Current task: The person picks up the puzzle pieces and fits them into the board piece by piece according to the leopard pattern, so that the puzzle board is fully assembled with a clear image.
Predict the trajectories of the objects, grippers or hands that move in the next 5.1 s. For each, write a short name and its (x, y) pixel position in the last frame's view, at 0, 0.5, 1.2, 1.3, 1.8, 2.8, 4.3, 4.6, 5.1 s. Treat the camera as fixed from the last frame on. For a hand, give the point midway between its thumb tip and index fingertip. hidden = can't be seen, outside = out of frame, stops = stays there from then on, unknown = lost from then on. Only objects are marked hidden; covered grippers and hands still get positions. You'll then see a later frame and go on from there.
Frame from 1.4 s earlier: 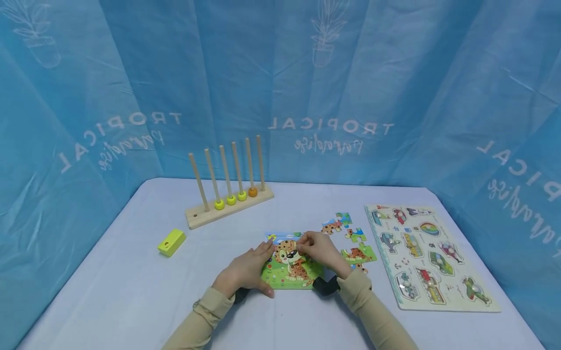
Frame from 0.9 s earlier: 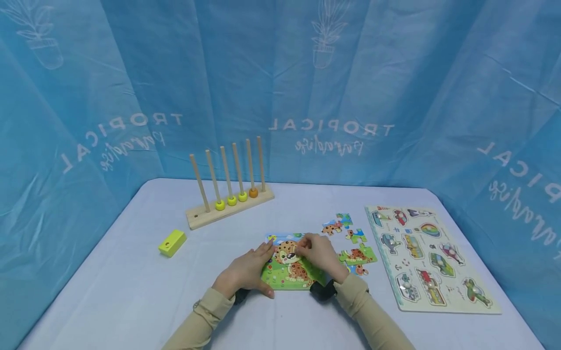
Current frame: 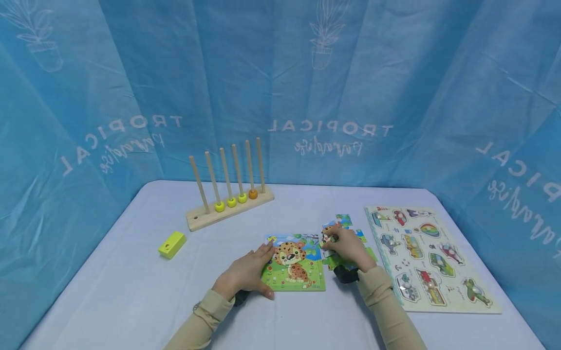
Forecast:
leopard cheek puzzle piece: (327, 236) (318, 240) (282, 255) (282, 255) (282, 253) (282, 255) (276, 259) stops
leopard forehead puzzle piece: (330, 227) (330, 227) (330, 227) (330, 227) (330, 227) (330, 227) (332, 228) (311, 227) (289, 242)
right hand: (317, 239) (313, 237) (281, 256) (281, 257) (282, 255) (282, 254) (330, 226) (311, 222) (285, 237)

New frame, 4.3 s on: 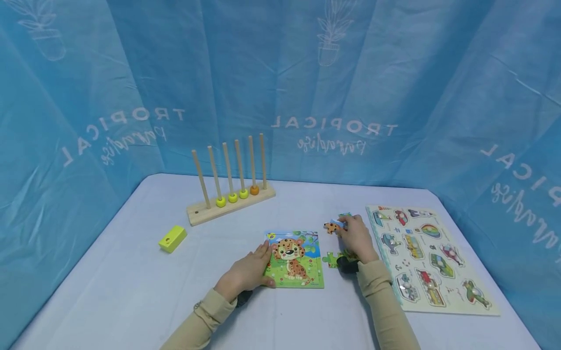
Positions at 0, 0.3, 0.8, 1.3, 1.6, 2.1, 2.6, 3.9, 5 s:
leopard forehead puzzle piece: (333, 227) (313, 224) (289, 239) (288, 242) (288, 240) stops
sky and branch puzzle piece: (345, 216) (345, 216) (345, 216) (345, 216) (345, 216) (345, 218) (349, 220) (308, 238) (309, 238)
right hand: (331, 224) (312, 219) (286, 234) (284, 241) (283, 238) (332, 213) (341, 218) (300, 238) (347, 231)

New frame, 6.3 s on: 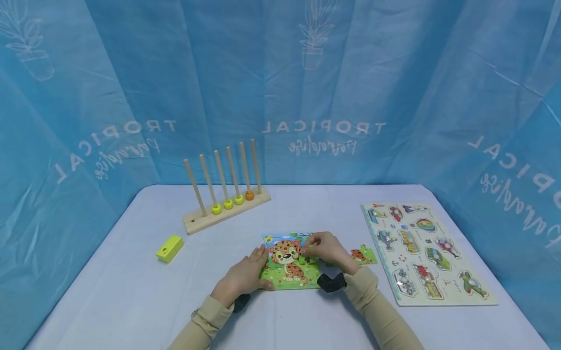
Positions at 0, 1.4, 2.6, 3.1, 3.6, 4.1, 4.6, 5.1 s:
leopard legs puzzle piece: (356, 256) (354, 255) (297, 265) (292, 273) (292, 274) (293, 279) stops
grass and tail puzzle piece: (368, 257) (368, 257) (368, 257) (368, 257) (368, 257) (368, 257) (367, 254) (347, 247)
right hand: (298, 250) (343, 248) (295, 258) (284, 268) (289, 263) (345, 247) (354, 252) (336, 242)

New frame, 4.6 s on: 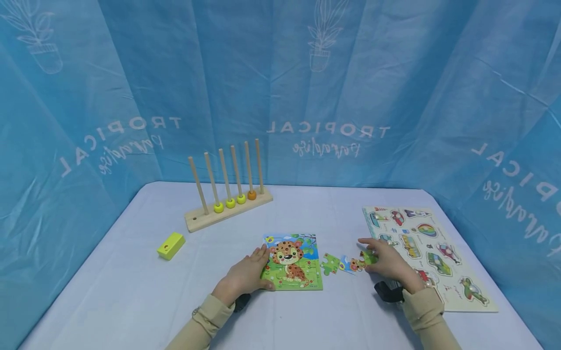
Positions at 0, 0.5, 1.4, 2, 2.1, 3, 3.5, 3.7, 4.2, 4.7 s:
grass and tail puzzle piece: (369, 257) (349, 249) (310, 272) (312, 278) stops
green grass puzzle piece: (331, 264) (331, 264) (331, 264) (331, 264) (331, 264) (336, 256) (295, 262) (277, 269) (275, 276) (275, 278)
right hand: (355, 255) (337, 244) (299, 267) (332, 249) (331, 250) (326, 250) (292, 254) (276, 262) (270, 271) (310, 248)

